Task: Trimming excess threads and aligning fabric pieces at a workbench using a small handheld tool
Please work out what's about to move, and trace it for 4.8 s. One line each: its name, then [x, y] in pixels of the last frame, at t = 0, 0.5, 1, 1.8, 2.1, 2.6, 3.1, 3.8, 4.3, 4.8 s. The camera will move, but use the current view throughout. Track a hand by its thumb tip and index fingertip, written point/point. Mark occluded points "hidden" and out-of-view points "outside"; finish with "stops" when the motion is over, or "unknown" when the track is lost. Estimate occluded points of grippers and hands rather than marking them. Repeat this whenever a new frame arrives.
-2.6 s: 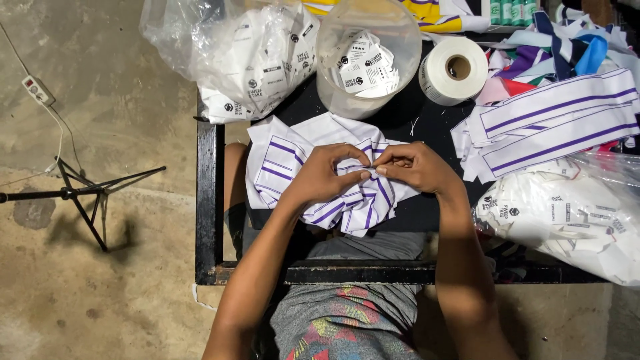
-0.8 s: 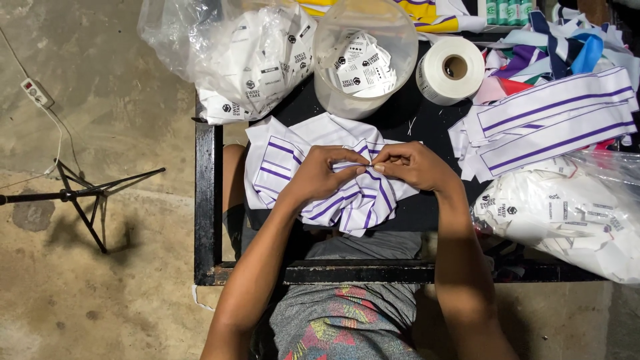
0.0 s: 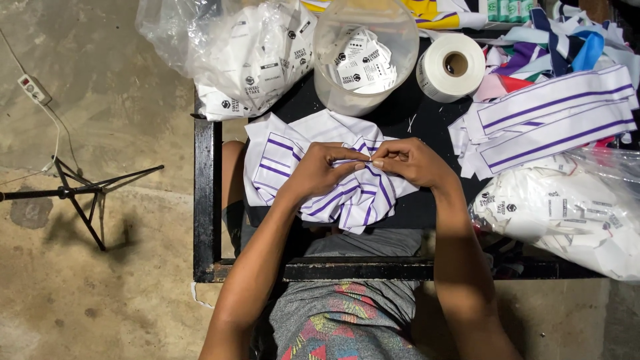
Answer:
left hand: [364, 167]/[370, 158] [364, 165]/[369, 158] [360, 164]/[368, 152] [367, 169]/[373, 153] [367, 170]/[374, 154] [367, 167]/[374, 151] [367, 166]/[373, 150] [366, 169]/[371, 151] [363, 170]/[372, 149] [364, 171]/[373, 145]

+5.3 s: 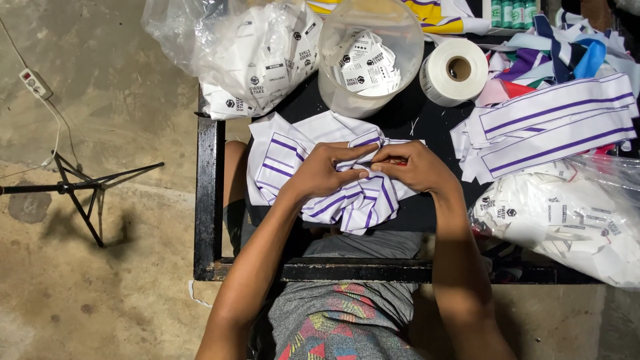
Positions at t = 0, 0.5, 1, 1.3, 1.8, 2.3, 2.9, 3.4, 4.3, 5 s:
left hand: [365, 177]/[375, 147] [365, 177]/[375, 147] [364, 171]/[373, 147] [361, 166]/[368, 156] [365, 173]/[366, 161] [362, 173]/[368, 160] [362, 180]/[372, 166] [362, 181]/[372, 168] [364, 183]/[375, 167] [364, 183]/[377, 166]

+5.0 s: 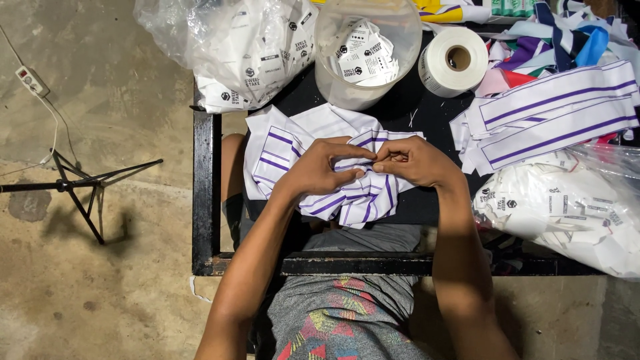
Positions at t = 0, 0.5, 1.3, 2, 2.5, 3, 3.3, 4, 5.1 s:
small red thread snips: [393, 159] [394, 159] [392, 159] [393, 156] [407, 145] [403, 148] [393, 150] [389, 144] [387, 147]
left hand: [363, 175]/[375, 158] [364, 176]/[377, 159] [362, 175]/[376, 157] [363, 173]/[377, 149] [329, 167]/[338, 128] [319, 149]/[315, 138] [343, 156]/[333, 138] [336, 132]/[339, 149] [332, 140]/[334, 99]
right hand: [375, 166]/[372, 167] [375, 167]/[373, 168] [373, 168]/[372, 168] [377, 164]/[373, 161] [394, 149]/[389, 143] [386, 155]/[381, 149] [378, 158]/[374, 153] [374, 148]/[370, 141] [371, 151]/[367, 142]

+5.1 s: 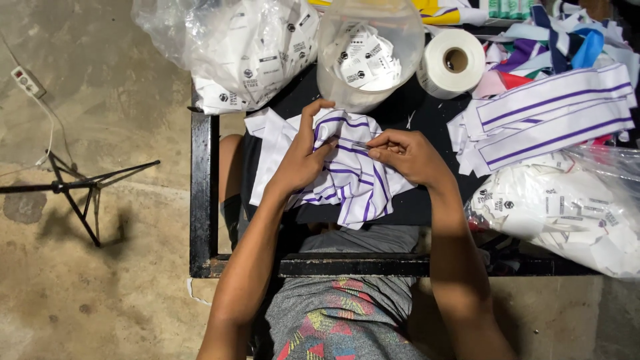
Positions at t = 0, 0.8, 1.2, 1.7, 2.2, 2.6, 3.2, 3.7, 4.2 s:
small red thread snips: [385, 148] [383, 155] [383, 154] [382, 154] [383, 160] [384, 175] [389, 165] [388, 160] [395, 155]
left hand: [331, 142]/[332, 100] [349, 162]/[345, 148] [352, 160]/[355, 154] [357, 160]/[360, 144] [339, 149]/[333, 146] [325, 160]/[330, 178] [352, 171]/[360, 153] [355, 167]/[359, 156] [356, 166]/[361, 153]
right hand: [370, 152]/[365, 144] [372, 162]/[366, 154] [370, 162]/[363, 154] [371, 161]/[362, 151] [367, 172]/[360, 162] [370, 192]/[365, 186] [372, 172]/[367, 176] [377, 169]/[369, 163] [395, 145]/[381, 153]

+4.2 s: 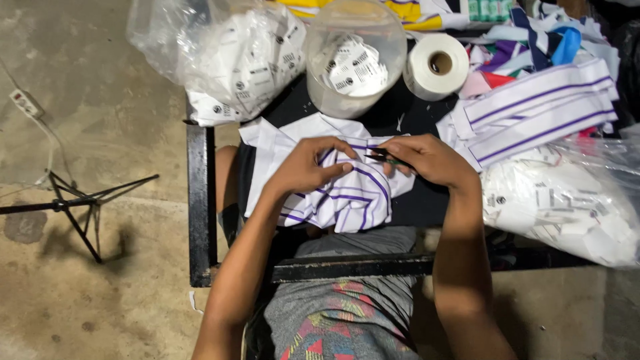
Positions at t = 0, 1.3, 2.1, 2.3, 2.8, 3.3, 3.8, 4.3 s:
right hand: [387, 147]/[374, 156] [372, 166]/[366, 165] [366, 163]/[361, 162] [367, 163]/[361, 163] [368, 166]/[362, 165] [367, 168]/[363, 169] [364, 168]/[359, 170] [362, 167]/[356, 168]

